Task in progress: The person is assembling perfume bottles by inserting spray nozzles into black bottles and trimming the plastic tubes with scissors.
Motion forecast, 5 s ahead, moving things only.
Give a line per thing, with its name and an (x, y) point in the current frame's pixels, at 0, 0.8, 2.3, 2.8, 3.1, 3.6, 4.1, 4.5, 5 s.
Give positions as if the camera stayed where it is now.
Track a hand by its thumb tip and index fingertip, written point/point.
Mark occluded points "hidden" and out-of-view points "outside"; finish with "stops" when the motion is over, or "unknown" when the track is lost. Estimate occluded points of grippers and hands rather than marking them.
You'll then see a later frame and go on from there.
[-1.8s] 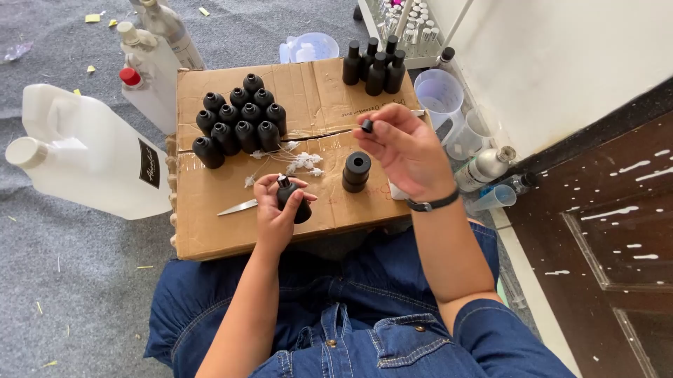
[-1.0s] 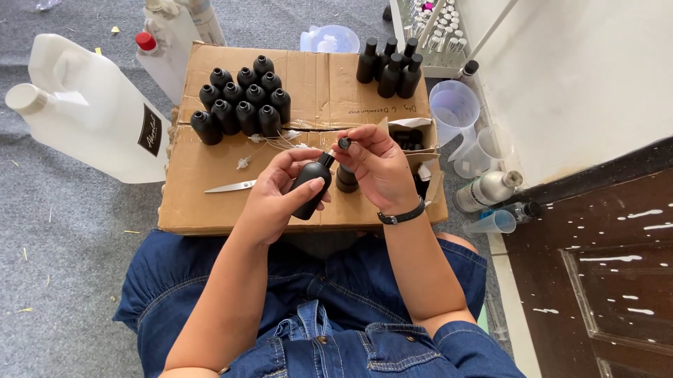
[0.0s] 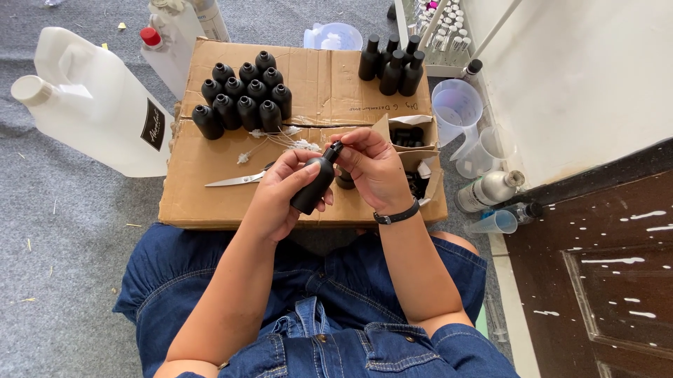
matte black perfume bottle: (312, 183) (305, 186) (294, 186) (295, 186) (294, 186) (292, 177) (285, 165) (301, 158) (313, 160)
small black spray nozzle: (336, 147) (327, 152) (302, 152) (303, 152) (303, 154) (304, 142) (319, 131) (333, 134) (336, 131)
left hand: (311, 164)/(319, 155) (302, 163)/(311, 159) (290, 167)/(297, 139) (290, 169)/(298, 140) (290, 169)/(299, 141) (289, 164)/(297, 134) (288, 130)/(294, 134) (300, 109)/(312, 135) (304, 162)/(316, 144)
right hand: (346, 149)/(348, 141) (332, 154)/(331, 143) (284, 215)/(314, 137) (284, 215)/(313, 140) (283, 215)/(310, 143) (279, 215)/(309, 136) (325, 133)/(314, 116) (339, 134)/(332, 127) (342, 130)/(338, 120)

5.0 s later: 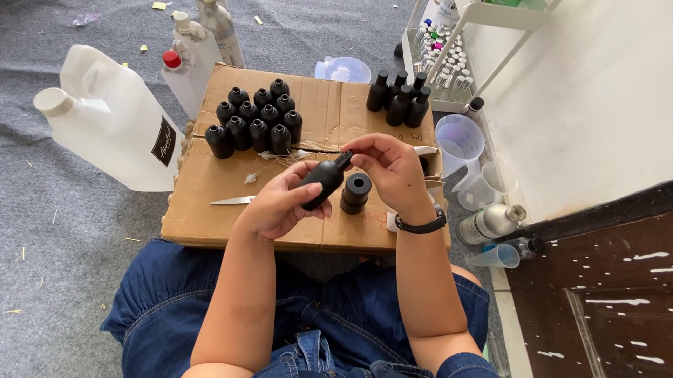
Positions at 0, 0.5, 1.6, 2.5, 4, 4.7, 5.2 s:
left hand: (314, 185)/(326, 167) (312, 179)/(311, 162) (316, 181)/(320, 173) (315, 170)/(324, 174) (318, 174)/(324, 177) (326, 184)/(324, 178) (319, 176)/(326, 177)
right hand: (354, 156)/(351, 146) (355, 154)/(354, 142) (364, 151)/(359, 141) stops

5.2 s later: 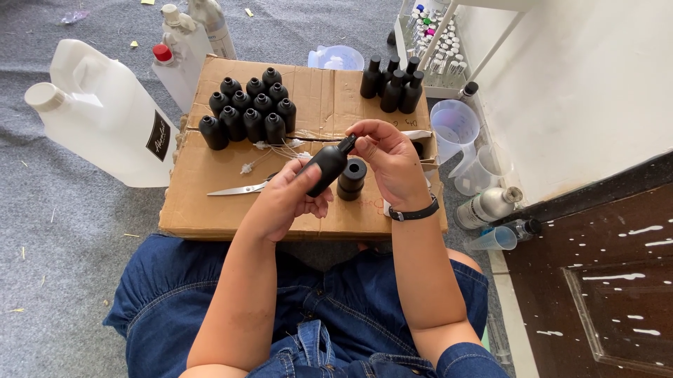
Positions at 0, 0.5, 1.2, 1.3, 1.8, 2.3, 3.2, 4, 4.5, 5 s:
left hand: (313, 166)/(320, 167) (315, 166)/(324, 170) (318, 171)/(323, 169) (316, 168)/(324, 171) (309, 164)/(322, 168) (310, 166)/(324, 176) (302, 159)/(316, 164) (325, 184)/(327, 175) (324, 178)/(332, 174) (306, 163)/(327, 176)

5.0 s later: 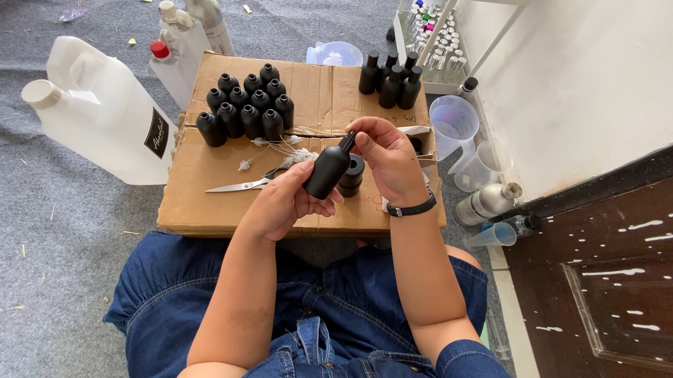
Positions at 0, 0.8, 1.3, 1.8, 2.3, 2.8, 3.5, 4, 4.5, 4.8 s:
left hand: (305, 159)/(326, 172) (318, 174)/(323, 167) (317, 169)/(323, 169) (316, 168)/(322, 165) (321, 176)/(322, 165) (308, 165)/(320, 165) (303, 157)/(327, 176) (309, 165)/(323, 174) (316, 171)/(321, 168) (307, 160)/(322, 169)

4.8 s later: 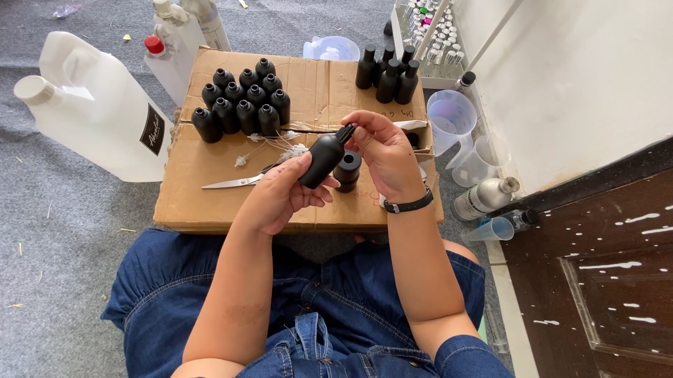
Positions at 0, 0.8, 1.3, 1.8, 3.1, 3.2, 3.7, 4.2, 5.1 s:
matte black perfume bottle: (322, 160) (325, 163) (321, 157) (322, 158) (312, 154) (309, 153) stops
small black spray nozzle: (348, 130) (349, 132) (346, 128) (348, 130) (335, 124) (331, 121) stops
left hand: (304, 155)/(320, 164) (309, 163)/(320, 166) (321, 176)/(316, 159) (313, 164)/(318, 164) (290, 149)/(311, 171) (288, 148)/(308, 171) (289, 148)/(306, 174) (291, 148)/(304, 174) (288, 143)/(301, 171)
right hand: (357, 128)/(351, 116) (356, 127)/(350, 117) (355, 125)/(347, 115) (359, 127)/(354, 119) (399, 106)/(400, 87) (423, 107)/(424, 104) (377, 135)/(391, 146) (367, 145)/(392, 158) (367, 146)/(394, 152)

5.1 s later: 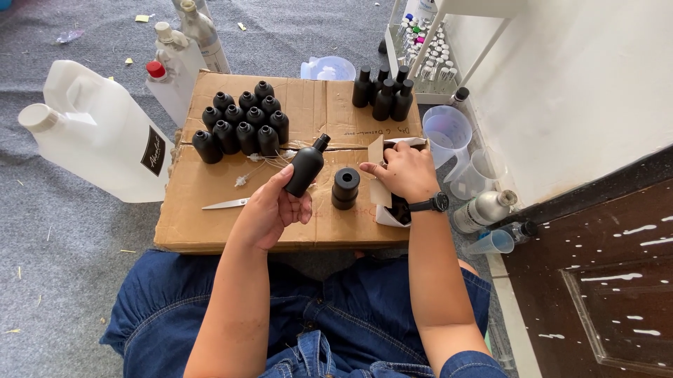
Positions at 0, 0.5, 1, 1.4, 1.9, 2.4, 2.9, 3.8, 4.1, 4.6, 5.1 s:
small black spray nozzle: (324, 140) (323, 140) (322, 141) (321, 140) (321, 140) (319, 138) (319, 139) (333, 154) hidden hidden hidden
black cylindrical bottle cap: hidden hidden hidden hidden hidden hidden (404, 138) (346, 143) (333, 146) (327, 141) (328, 143)
left hand: (285, 164)/(297, 190) (283, 166)/(296, 191) (283, 166)/(296, 190) (282, 166)/(296, 191) (283, 166)/(295, 191) (279, 163)/(292, 189) (280, 164)/(295, 189) (291, 174)/(309, 189) (290, 172)/(311, 189) (296, 177)/(312, 176) (304, 179)/(315, 174)
right hand: (362, 163)/(389, 167) (361, 161)/(385, 170) (360, 163)/(386, 163) (361, 163)/(388, 159) (364, 160)/(385, 156) (365, 157)/(385, 157) (388, 137)/(401, 127) (343, 153)/(352, 128) (326, 166)/(338, 135) (294, 212)/(334, 127) (301, 206)/(332, 124)

